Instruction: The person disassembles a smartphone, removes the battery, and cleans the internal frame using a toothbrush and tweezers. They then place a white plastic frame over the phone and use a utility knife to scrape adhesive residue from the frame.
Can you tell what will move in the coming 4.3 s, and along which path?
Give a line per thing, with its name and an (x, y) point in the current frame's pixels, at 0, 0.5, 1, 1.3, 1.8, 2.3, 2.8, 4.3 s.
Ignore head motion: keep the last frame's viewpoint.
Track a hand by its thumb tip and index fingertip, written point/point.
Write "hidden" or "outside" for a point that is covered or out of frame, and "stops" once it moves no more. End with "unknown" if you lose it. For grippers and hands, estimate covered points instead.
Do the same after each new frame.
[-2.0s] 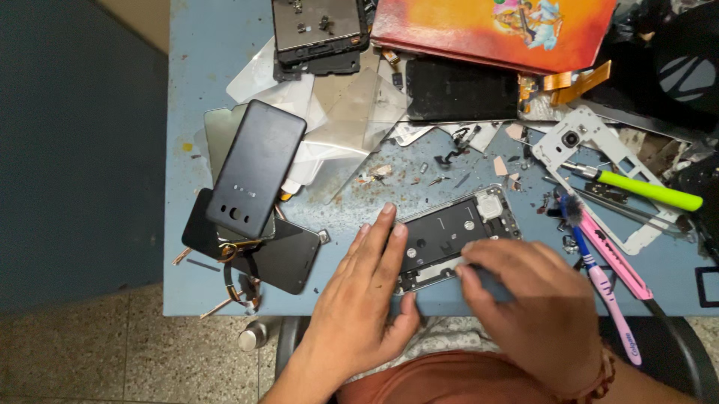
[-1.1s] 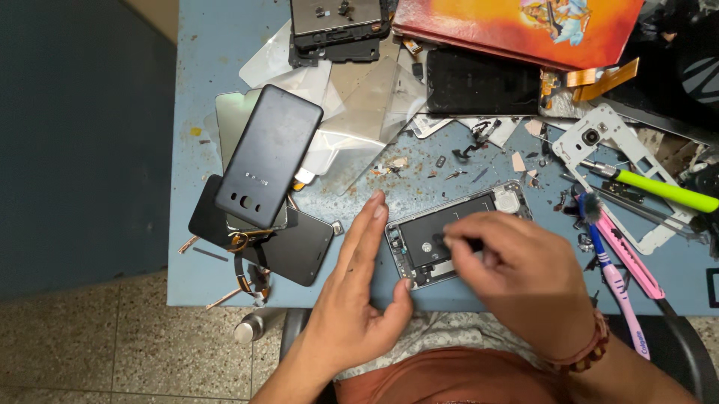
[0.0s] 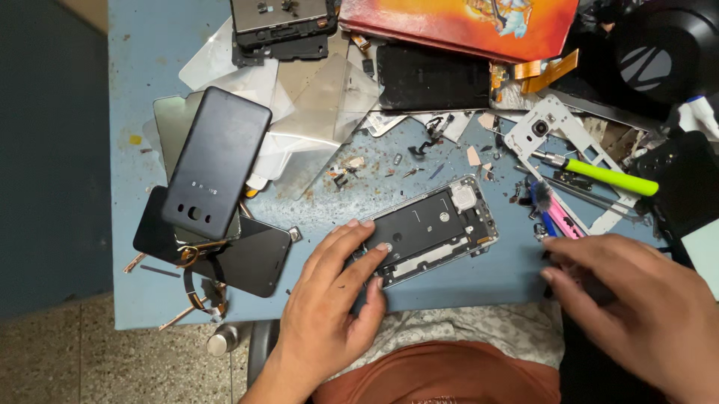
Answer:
blue and pink toothbrush: (550, 230) (568, 261) (581, 257) (600, 243) (658, 258) (673, 251) (641, 210) (626, 268)
green-handled craft knife: (598, 174) (598, 174) (598, 174) (598, 174) (598, 174) (598, 174) (598, 174) (542, 262)
left hand: (377, 281)/(383, 248) (381, 281)/(386, 247) (381, 281)/(387, 242) (381, 285)/(388, 245) (364, 347)/(368, 311) unknown
right hand: (545, 285)/(545, 244) (560, 283)/(559, 247) (585, 275)/(586, 239) (603, 262)/(628, 202) (671, 249)/(681, 204) (615, 260)/(622, 221) (590, 215)/(608, 186) (563, 292)/(567, 261)

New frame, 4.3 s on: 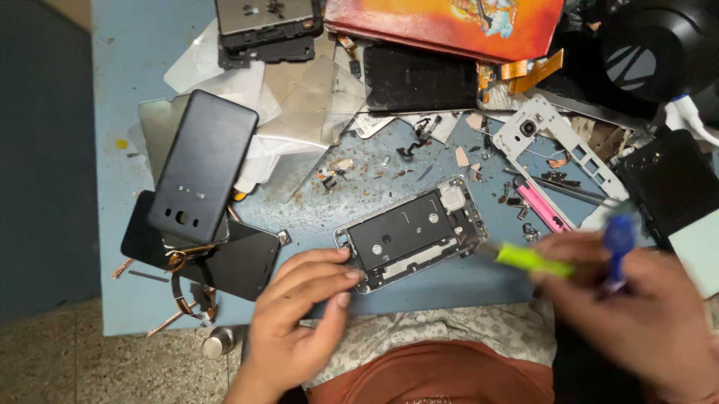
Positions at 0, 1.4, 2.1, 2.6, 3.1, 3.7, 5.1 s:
blue and pink toothbrush: (616, 267) (460, 361) (666, 163) (696, 158) (693, 188) (686, 182) (707, 193)
green-handled craft knife: (532, 261) (332, 180) (336, 202) stops
left hand: (348, 296)/(354, 278) (337, 192)/(321, 181) (376, 252)/(369, 228) (382, 273)/(381, 255) stops
right hand: (554, 292)/(558, 260) (441, 395)/(428, 361) (593, 181)/(613, 158) (622, 181)/(645, 154) (621, 195)/(659, 163) (616, 186)/(661, 149) (628, 192)/(665, 165)

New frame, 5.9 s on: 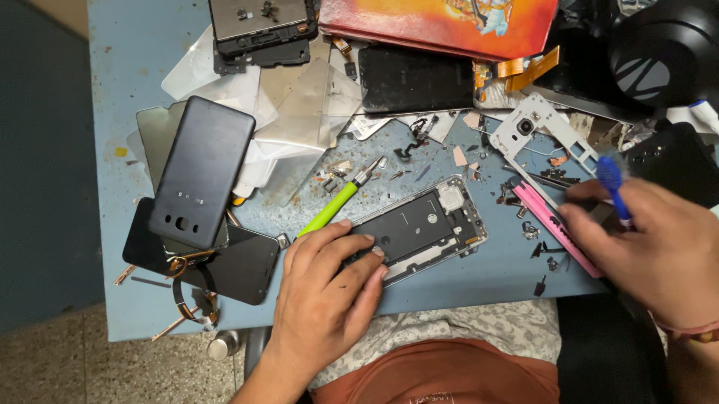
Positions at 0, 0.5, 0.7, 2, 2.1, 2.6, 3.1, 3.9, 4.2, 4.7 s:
blue and pink toothbrush: (621, 210) (637, 196) (684, 202) (616, 210) (613, 211) (632, 198) (690, 327) (541, 311) (540, 320) (530, 333)
metal tweezers: (558, 184) (576, 183) (600, 180) (507, 216) stops
white plastic phone frame: (557, 160) (557, 160) (557, 160) (557, 160) (555, 162) (573, 154) (550, 231) (444, 316) (439, 321) (417, 287)
left hand: (380, 275)/(379, 256) (380, 275)/(379, 256) (381, 274)/(378, 257) (380, 276)/(379, 257) (380, 275)/(378, 257) (380, 277)/(379, 258) (387, 287)/(384, 260) (405, 344)/(429, 289) (400, 352)/(436, 280) (375, 275)/(404, 241)
right hand: (566, 209)/(580, 186) (594, 204)/(604, 188) (613, 210)/(621, 198) (564, 215)/(575, 193) (563, 215)/(574, 193) (578, 213)/(588, 199) (588, 312)/(586, 303) (503, 333)/(510, 318) (496, 336)/(506, 324) (486, 348)/(489, 339)

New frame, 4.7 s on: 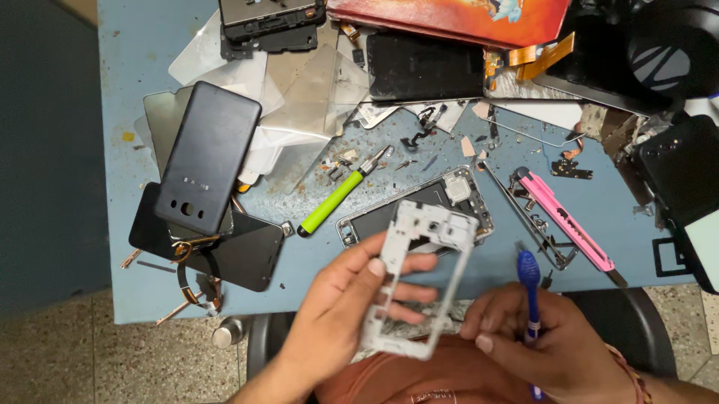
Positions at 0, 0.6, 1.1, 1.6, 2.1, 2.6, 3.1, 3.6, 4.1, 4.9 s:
blue and pink toothbrush: (532, 325) (564, 306) (624, 208) (591, 185) (597, 195) stops
white plastic phone frame: (420, 279) (419, 230) stops
left hand: (377, 266)/(408, 233) (406, 216)/(413, 190) (441, 265)/(421, 208) (439, 276)/(418, 210) stops
right hand: (488, 342)/(491, 333) (552, 314)/(521, 304) (617, 220)/(618, 189) (597, 192)/(607, 180) (480, 262)/(491, 239) (465, 254)/(472, 248) (475, 245)/(488, 242) (589, 212)/(602, 209) (413, 307)/(415, 300) (382, 266)/(386, 257)

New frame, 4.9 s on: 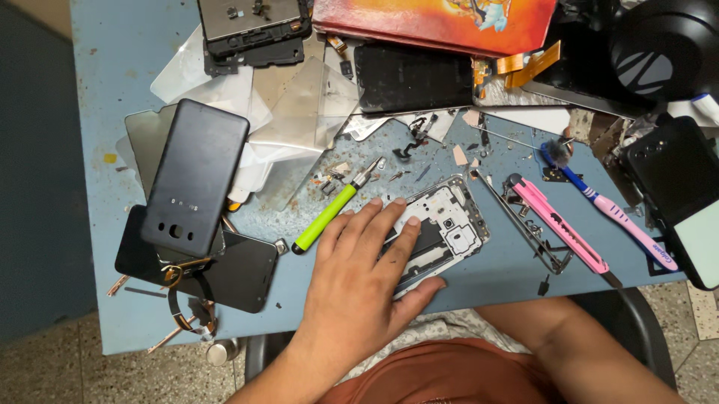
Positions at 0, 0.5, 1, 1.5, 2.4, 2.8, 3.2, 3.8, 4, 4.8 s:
metal tweezers: (517, 221) (517, 221) (517, 221) (517, 221) (517, 221) (517, 221) (517, 221) (542, 222) (618, 251) (554, 295)
right hand: (379, 274)/(382, 264) (374, 277)/(376, 265) (373, 278)/(374, 264) (373, 275)/(373, 260) (385, 285)/(384, 265) (439, 374)/(423, 350) (544, 257)/(556, 234) (550, 250)/(555, 218) (556, 259)/(568, 240) (489, 277)/(502, 263)

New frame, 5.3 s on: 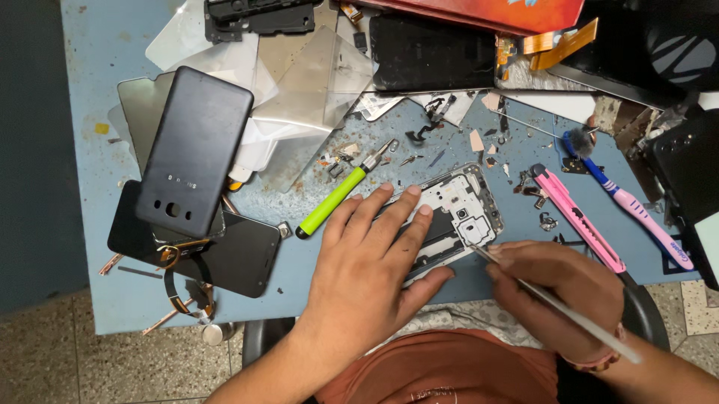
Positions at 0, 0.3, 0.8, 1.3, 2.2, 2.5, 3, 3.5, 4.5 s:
metal tweezers: (558, 305) (566, 299) (554, 305) (540, 311) (578, 286) (582, 289) (512, 218) (535, 203) (640, 199)
white plastic phone frame: (427, 229) (427, 229) (426, 229) (425, 229) (423, 231) (410, 230) (386, 274) (383, 288) (400, 247)
opened smartphone chassis: (439, 224) (439, 224) (439, 224) (439, 224) (439, 224) (439, 224) (425, 227) (454, 216) (502, 123)
left hand: (443, 275)/(425, 212) (443, 275)/(425, 213) (443, 275)/(426, 211) (442, 274)/(426, 211) (438, 277)/(422, 213) (428, 274)/(410, 209) (404, 322)/(388, 245) (401, 336)/(387, 263) (450, 302)/(445, 238)
right hand: (491, 273)/(510, 261) (496, 271)/(514, 260) (490, 274)/(505, 264) (490, 275)/(501, 267) (513, 261)/(523, 249) (528, 262)/(534, 245) (473, 269)/(499, 224) (489, 258)/(524, 211) (562, 199)/(593, 178)

